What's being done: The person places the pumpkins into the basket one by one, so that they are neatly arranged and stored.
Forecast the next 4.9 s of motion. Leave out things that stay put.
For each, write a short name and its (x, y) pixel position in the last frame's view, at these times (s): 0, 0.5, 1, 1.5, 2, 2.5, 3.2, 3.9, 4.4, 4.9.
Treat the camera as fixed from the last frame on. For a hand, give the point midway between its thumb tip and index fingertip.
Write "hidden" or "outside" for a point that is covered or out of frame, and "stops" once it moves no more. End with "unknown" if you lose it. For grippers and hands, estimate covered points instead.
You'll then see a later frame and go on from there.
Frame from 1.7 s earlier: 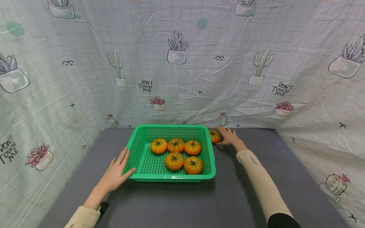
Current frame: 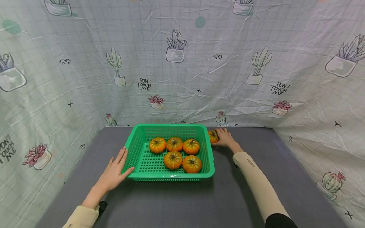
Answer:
small orange pumpkin: (213, 137) (215, 139) (219, 140) (219, 141) (221, 142) (217, 144) (205, 146) (188, 147) (176, 150) (167, 151)
right hand: (212, 137) (213, 140) (216, 141) (217, 142) (217, 142) (212, 144) (201, 145) (184, 147) (171, 151) (163, 151)

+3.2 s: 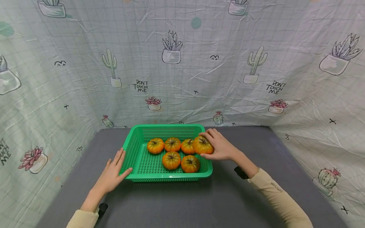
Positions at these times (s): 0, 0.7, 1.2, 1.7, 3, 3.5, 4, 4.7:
small orange pumpkin: (203, 146) (186, 148) (174, 151) (165, 152) (156, 157) (152, 159) stops
right hand: (199, 145) (181, 147) (169, 151) (161, 152) (151, 158) (148, 159) stops

